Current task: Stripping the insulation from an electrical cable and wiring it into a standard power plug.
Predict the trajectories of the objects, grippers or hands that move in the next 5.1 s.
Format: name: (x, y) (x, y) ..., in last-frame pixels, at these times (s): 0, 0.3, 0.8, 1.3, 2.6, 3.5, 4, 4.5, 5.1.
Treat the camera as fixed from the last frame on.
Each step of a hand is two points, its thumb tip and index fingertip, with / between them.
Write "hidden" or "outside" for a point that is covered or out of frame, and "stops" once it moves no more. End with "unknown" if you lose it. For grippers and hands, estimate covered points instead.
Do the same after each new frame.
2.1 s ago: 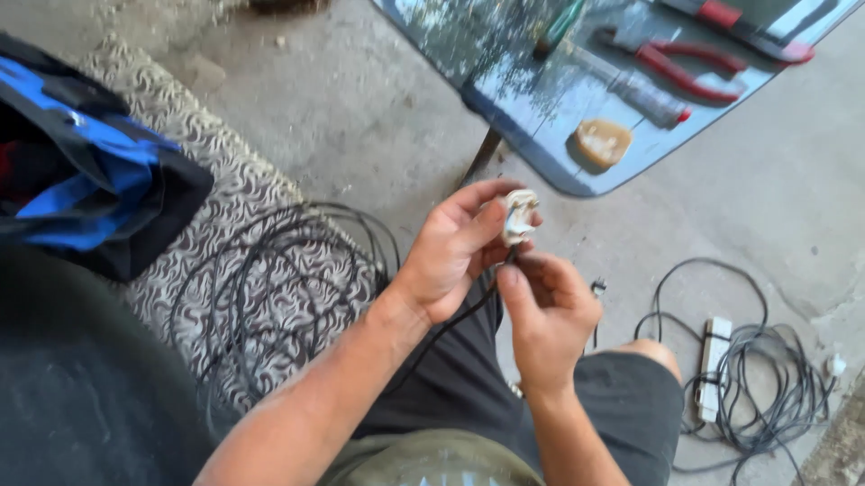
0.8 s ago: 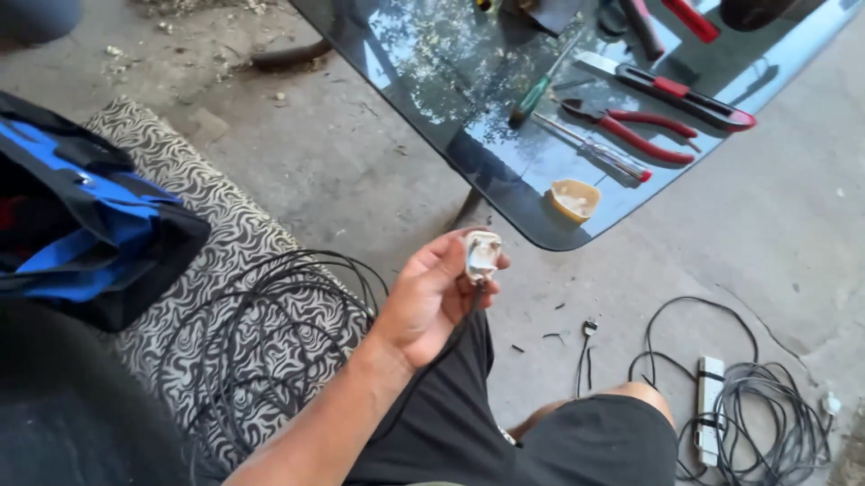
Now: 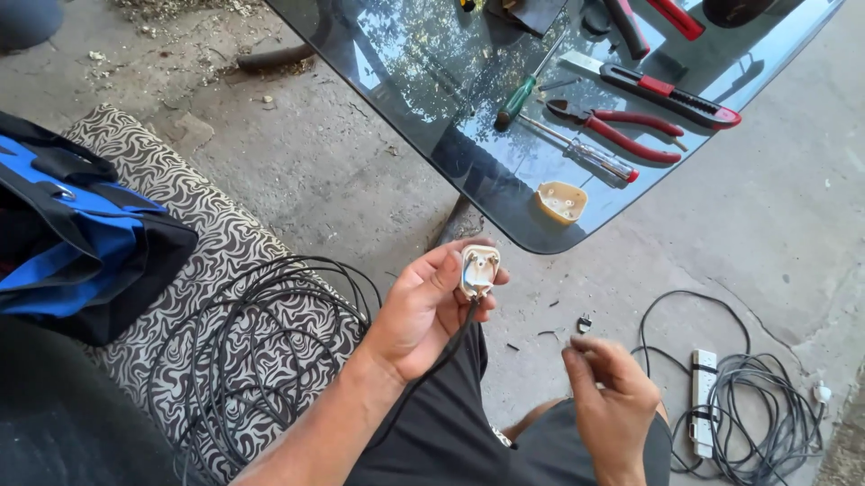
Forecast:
white power plug body: (478, 270) (481, 269) (478, 270) (474, 250) (480, 242) (484, 239) (473, 231) (469, 216) (466, 211)
cream plug cover: (561, 201) (561, 201) (561, 201) (561, 201) (561, 201) (543, 248) (555, 207) (556, 191) (556, 191)
long black electrical cable: (445, 356) (445, 355) (444, 351) (442, 330) (448, 324) (454, 319) (448, 318) (449, 308) (450, 327)
left hand: (456, 258)/(491, 246) (458, 256)/(491, 246) (458, 255)/(489, 248) (453, 233)/(483, 231) (464, 231)/(486, 218) (470, 229)/(489, 212) (452, 216)/(478, 206) (448, 208)/(471, 195) (445, 199)/(467, 193)
right hand: (569, 353)/(574, 341) (575, 352)/(583, 387) (637, 328)/(628, 373) (620, 337)/(596, 363) (552, 240)/(587, 181) (545, 275)/(562, 224) (554, 232)/(579, 191) (481, 304)/(494, 291) (468, 282)/(479, 254)

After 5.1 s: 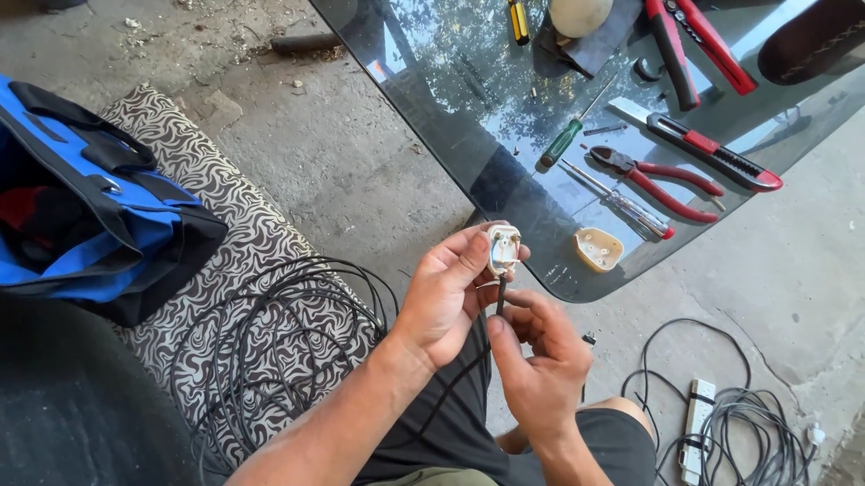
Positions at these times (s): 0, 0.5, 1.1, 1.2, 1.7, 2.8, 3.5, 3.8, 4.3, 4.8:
long black electrical cable: (476, 362) (478, 366) (479, 370) (482, 370) (486, 371) (495, 376) stops
left hand: (485, 237)/(505, 230) (483, 241)/(503, 231) (485, 256)/(498, 223) (484, 259)/(492, 228) (496, 261)/(491, 226) (488, 253)/(485, 224) stops
right hand: (497, 319)/(510, 293) (498, 322)/(508, 296) (502, 321)/(511, 294) (504, 322)/(513, 296) (510, 316)/(517, 291) (514, 307)/(514, 284) (514, 309)/(515, 286) (516, 311)/(517, 288) stops

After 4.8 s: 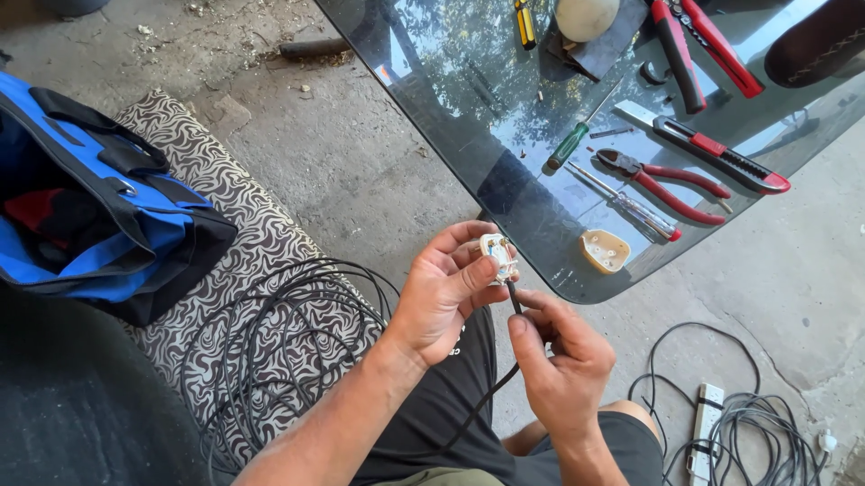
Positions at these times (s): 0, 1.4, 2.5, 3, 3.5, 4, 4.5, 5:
white power plug body: (499, 258) (508, 270) (509, 268) (509, 267) (510, 268) (488, 272) (517, 263) (545, 275)
long black electrical cable: (501, 381) (493, 369) (491, 365) (493, 365) (493, 370) (494, 387) (495, 372) (484, 372)
left hand: (494, 262)/(493, 231) (500, 279)/(510, 242) (496, 267)/(517, 237) (495, 265)/(518, 237) (493, 264)/(519, 240) (496, 322)/(486, 239) (523, 318)/(534, 304) (527, 320)/(540, 327)
right hand: (518, 318)/(520, 295) (516, 324)/(521, 305) (513, 321)/(519, 307) (513, 321)/(519, 307) (514, 323)/(519, 310) (502, 327)/(505, 315) (533, 328)/(532, 317) (583, 314)/(580, 283)

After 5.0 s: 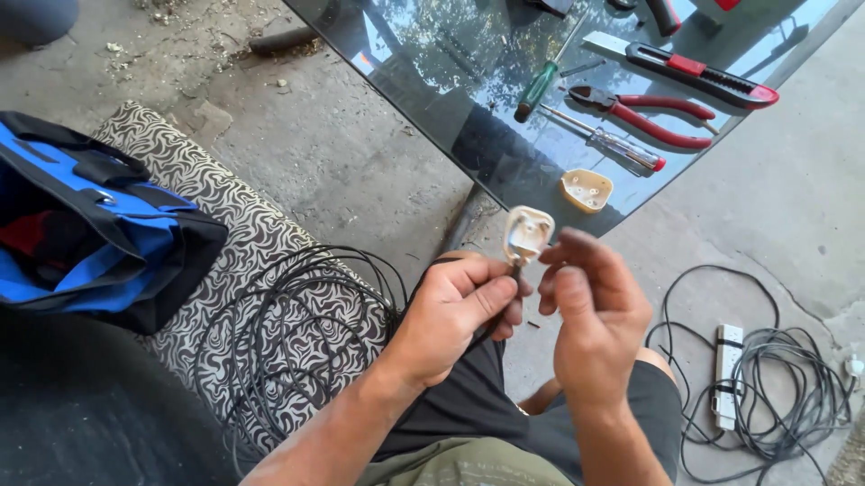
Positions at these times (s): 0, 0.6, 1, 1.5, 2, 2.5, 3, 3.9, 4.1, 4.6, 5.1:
white power plug body: (527, 234) (546, 251) (549, 252) (528, 235) (518, 211) (543, 227) (570, 246) (574, 259) (576, 266) (592, 266) (583, 275)
cream plug cover: (585, 189) (585, 189) (585, 189) (585, 189) (588, 193) (605, 252) (581, 267) (585, 268) (586, 275) (601, 269) (593, 277)
long black electrical cable: (476, 340) (482, 353) (483, 356) (475, 337) (475, 315) (505, 313) (540, 283) (550, 294) (549, 296) (548, 298) (545, 303)
left hand: (513, 282)/(529, 287) (528, 298)/(541, 299) (531, 300)/(543, 299) (514, 288)/(526, 291) (511, 263)/(520, 266) (533, 276)/(547, 245) (522, 285)/(550, 248) (545, 289)/(549, 274) (546, 289)/(549, 280) (554, 329)/(565, 286) (544, 323)/(558, 294)
right hand: (569, 268)/(564, 237) (577, 266)/(567, 242) (582, 266)/(571, 247) (656, 245)/(651, 230) (585, 219)/(600, 173) (621, 273)/(628, 209) (592, 272)/(602, 208) (597, 272)/(595, 233) (583, 286)/(582, 235) (615, 272)/(593, 252) (606, 273)/(577, 259)

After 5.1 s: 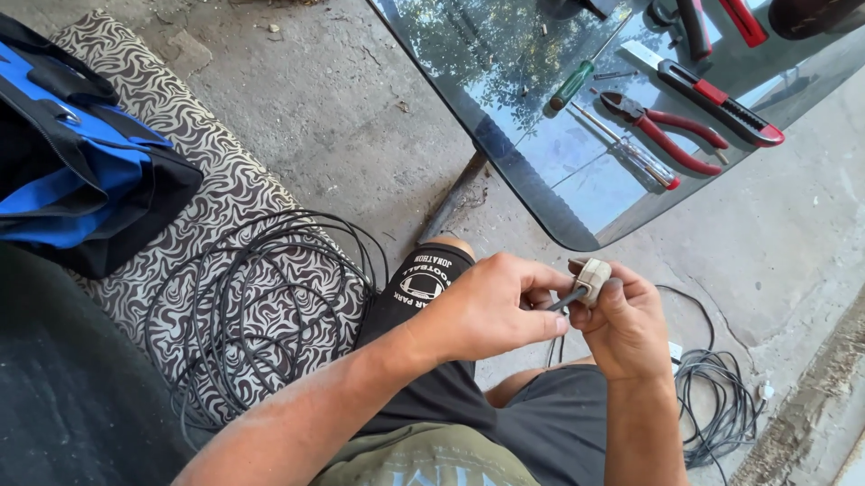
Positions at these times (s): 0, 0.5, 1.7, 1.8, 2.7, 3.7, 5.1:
white power plug body: (587, 279) (586, 276) (567, 262) (557, 256) (528, 242) (480, 205) (488, 210)
cream plug cover: (597, 283) (591, 283) (577, 268) (569, 261) (543, 245) (607, 193) (607, 193)
long black electrical cable: (561, 302) (546, 288) (472, 336) (465, 340) (465, 326) (464, 318) (507, 354)
left hand: (561, 322)/(572, 295) (545, 295)/(554, 294) (550, 295)/(553, 255) (548, 289)/(563, 248) (533, 279)/(540, 227) (481, 219)/(493, 175) (483, 233)/(494, 173)
right hand: (613, 281)/(581, 263) (595, 288)/(598, 260) (557, 268)/(588, 225) (548, 262)/(563, 228) (538, 264)/(544, 220) (591, 239)/(601, 226) (526, 261)/(523, 237)

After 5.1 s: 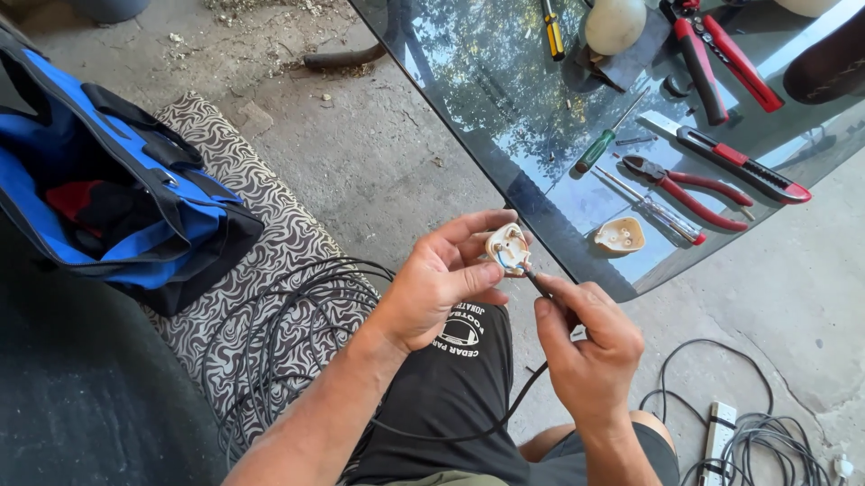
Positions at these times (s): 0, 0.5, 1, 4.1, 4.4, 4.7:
white power plug body: (508, 250) (510, 255) (509, 261) (454, 239) (524, 315) (570, 396)
long black electrical cable: (527, 386) (536, 398) (541, 397) hidden (498, 340) (545, 422)
black electrical tape roll: hidden hidden hidden (624, 136) (568, 451) (597, 469)
left hand: (503, 270)/(514, 217) (509, 277)/(513, 231) (506, 286)/(513, 240) (450, 268)/(463, 234) (495, 350)/(497, 290) (550, 443)/(546, 366)
right hand: (545, 297)/(541, 275) (557, 297)/(548, 278) (563, 291)/(552, 276) (647, 116)/(612, 67) (578, 396)/(576, 414) (636, 419)/(616, 421)

